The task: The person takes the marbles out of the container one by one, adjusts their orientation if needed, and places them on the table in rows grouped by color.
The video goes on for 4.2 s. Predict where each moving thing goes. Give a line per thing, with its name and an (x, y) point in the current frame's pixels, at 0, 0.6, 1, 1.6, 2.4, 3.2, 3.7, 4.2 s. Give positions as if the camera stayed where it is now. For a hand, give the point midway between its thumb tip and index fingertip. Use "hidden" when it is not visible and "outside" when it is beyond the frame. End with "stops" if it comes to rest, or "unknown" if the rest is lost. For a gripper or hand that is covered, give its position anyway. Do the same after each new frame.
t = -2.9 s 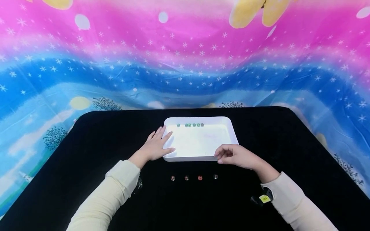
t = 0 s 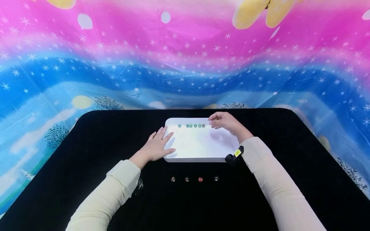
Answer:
right hand: (211, 121) (209, 121) (208, 122) (208, 125) (205, 126) (208, 129) (207, 129) (203, 125)

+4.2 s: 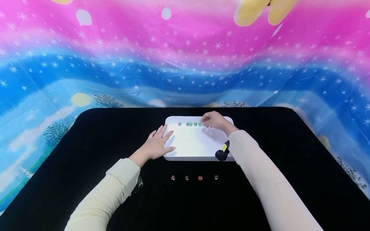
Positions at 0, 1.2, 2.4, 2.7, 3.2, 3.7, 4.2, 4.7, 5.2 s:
dark reddish glass marble: (203, 124) (206, 133) (218, 149) (221, 152) (227, 160) (230, 166) (233, 171) (232, 176) (231, 178)
right hand: (204, 123) (208, 134) (219, 149) (223, 152) (228, 160) (233, 167) (235, 172) (234, 178) (233, 179)

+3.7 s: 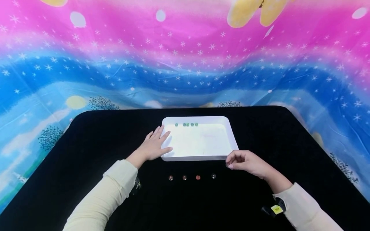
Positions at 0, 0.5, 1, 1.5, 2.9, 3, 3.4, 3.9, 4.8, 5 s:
dark reddish glass marble: (227, 165) (230, 170) (229, 175) stops
right hand: (229, 166) (232, 171) (231, 176) (230, 177) (233, 168) (232, 166) (228, 154) (220, 144) (215, 130) (215, 128)

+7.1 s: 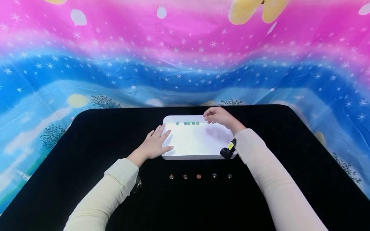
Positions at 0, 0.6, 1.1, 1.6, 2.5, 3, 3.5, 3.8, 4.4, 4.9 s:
right hand: (206, 117) (205, 117) (203, 120) (200, 122) (199, 124) (202, 127) (201, 122) (201, 120) (202, 119) (204, 124)

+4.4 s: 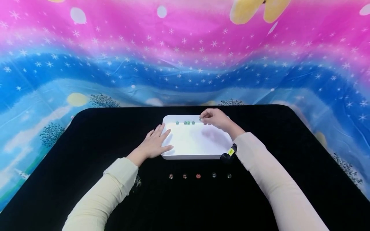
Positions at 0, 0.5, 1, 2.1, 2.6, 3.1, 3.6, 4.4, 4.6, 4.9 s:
green glass marble: (201, 119) (202, 123) (202, 129) (191, 155) (183, 171) (177, 182) (174, 190) (168, 197) stops
right hand: (202, 119) (204, 123) (203, 129) (192, 157) (184, 171) (179, 183) (175, 191) (170, 199) stops

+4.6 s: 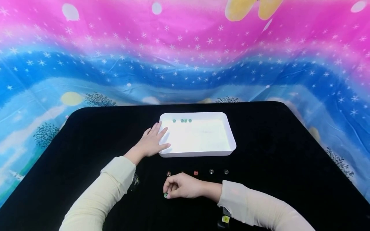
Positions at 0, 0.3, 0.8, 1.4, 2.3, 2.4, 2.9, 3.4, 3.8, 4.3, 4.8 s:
right hand: (167, 197) (168, 196) (169, 197) (169, 197) (170, 191) (171, 190) (174, 180) (178, 160) (182, 145) (186, 131) (188, 122)

